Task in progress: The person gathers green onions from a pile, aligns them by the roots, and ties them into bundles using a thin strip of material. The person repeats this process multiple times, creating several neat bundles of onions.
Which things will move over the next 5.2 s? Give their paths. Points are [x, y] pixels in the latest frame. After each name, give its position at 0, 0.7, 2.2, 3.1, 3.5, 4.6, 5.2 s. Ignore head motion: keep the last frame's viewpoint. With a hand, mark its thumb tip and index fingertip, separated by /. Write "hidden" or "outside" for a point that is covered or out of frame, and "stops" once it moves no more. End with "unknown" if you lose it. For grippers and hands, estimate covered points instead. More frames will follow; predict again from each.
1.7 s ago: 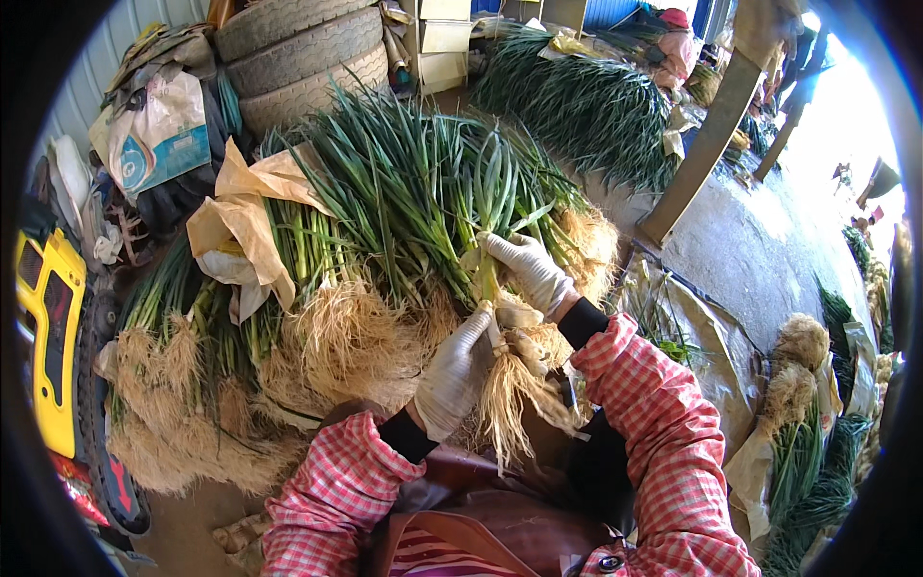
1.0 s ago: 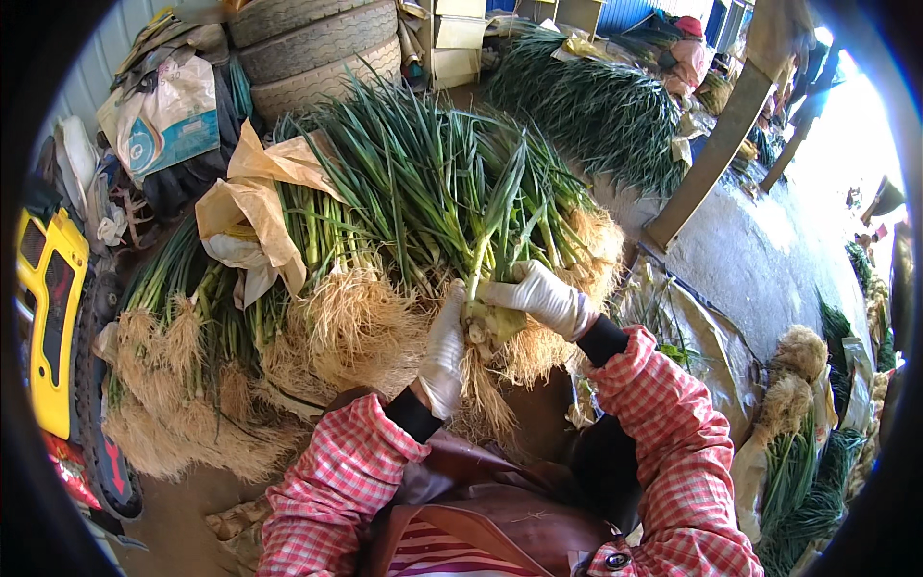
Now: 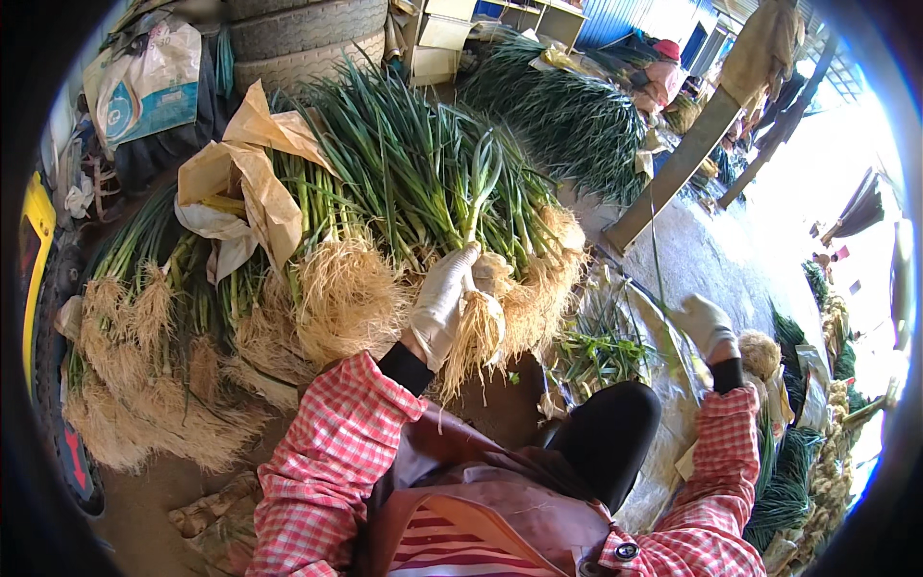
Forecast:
bunch of green onions: [472, 242] [461, 244] [457, 231] [481, 258] [479, 259] [469, 270] [477, 254]
left hand: [468, 244]/[484, 255] [458, 253]/[471, 267] [448, 237]/[461, 242] [475, 308]/[482, 274] [478, 276]/[489, 281] [480, 295]/[485, 301] [467, 268]/[487, 275]
right hand: [663, 315]/[676, 311] [493, 335]/[481, 320] [502, 242]/[502, 241] [509, 250]/[497, 258] [522, 230]/[504, 249] [481, 243]/[483, 254] [498, 263]/[487, 271]

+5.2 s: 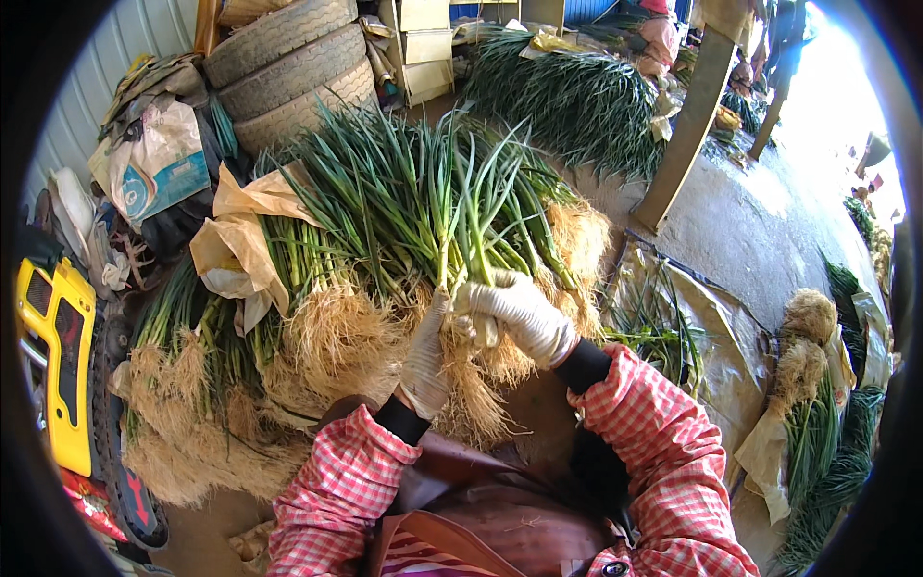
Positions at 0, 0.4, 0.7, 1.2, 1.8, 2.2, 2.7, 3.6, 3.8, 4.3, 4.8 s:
bunch of green onions: [450, 281] [443, 280] [386, 251] [419, 277] [451, 290] [456, 293] [468, 297] [461, 297] [457, 292] [462, 283] [493, 296]
green onion outer leaf: [483, 260] [635, 171] hidden hidden hidden hidden hidden hidden hidden hidden hidden
green onion outer leaf: hidden hidden hidden hidden hidden [531, 231] [516, 233] [489, 226] [571, 200] hidden hidden
left hand: [444, 296]/[471, 298] [439, 290]/[457, 294] [390, 261]/[419, 260] [431, 288]/[454, 289] [467, 300]/[482, 299] [469, 302]/[485, 300] [479, 314]/[502, 317] [481, 306]/[485, 311] [471, 300]/[478, 302] [471, 300]/[484, 302] [512, 328]/[502, 346]
right hand: [465, 288]/[460, 298] [649, 231]/[630, 241] [688, 318]/[691, 292] [525, 249]/[541, 249] [479, 288]/[479, 295] [519, 251]/[513, 263] [489, 251]/[486, 275] [489, 252]/[490, 266] [548, 218]/[533, 226] [632, 235]/[636, 236] [474, 262]/[495, 257]

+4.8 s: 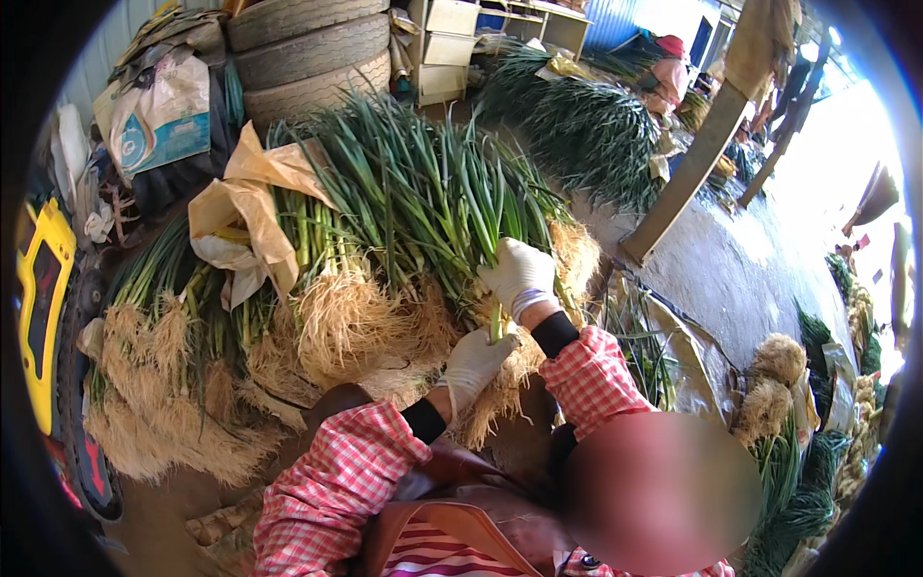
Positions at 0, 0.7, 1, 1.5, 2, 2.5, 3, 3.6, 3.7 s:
bunch of green onions: [493, 303] [473, 279] [476, 282] [484, 306] [476, 299] [463, 289] [451, 281] [462, 285] [464, 287]
left hand: [509, 336]/[495, 352] [468, 299]/[480, 298] [477, 313]/[491, 309] [490, 330]/[502, 331] [479, 324]/[499, 337] [460, 302]/[480, 314] [450, 296]/[465, 302] [464, 303]/[484, 304] [466, 303]/[486, 304]
right hand: [480, 268]/[500, 266] [625, 216]/[613, 219] [522, 250]/[493, 272] [494, 256]/[491, 265] [500, 254]/[486, 267] [495, 261]/[485, 274] [609, 221]/[593, 229] [603, 243]/[583, 245] [573, 248]/[553, 252]

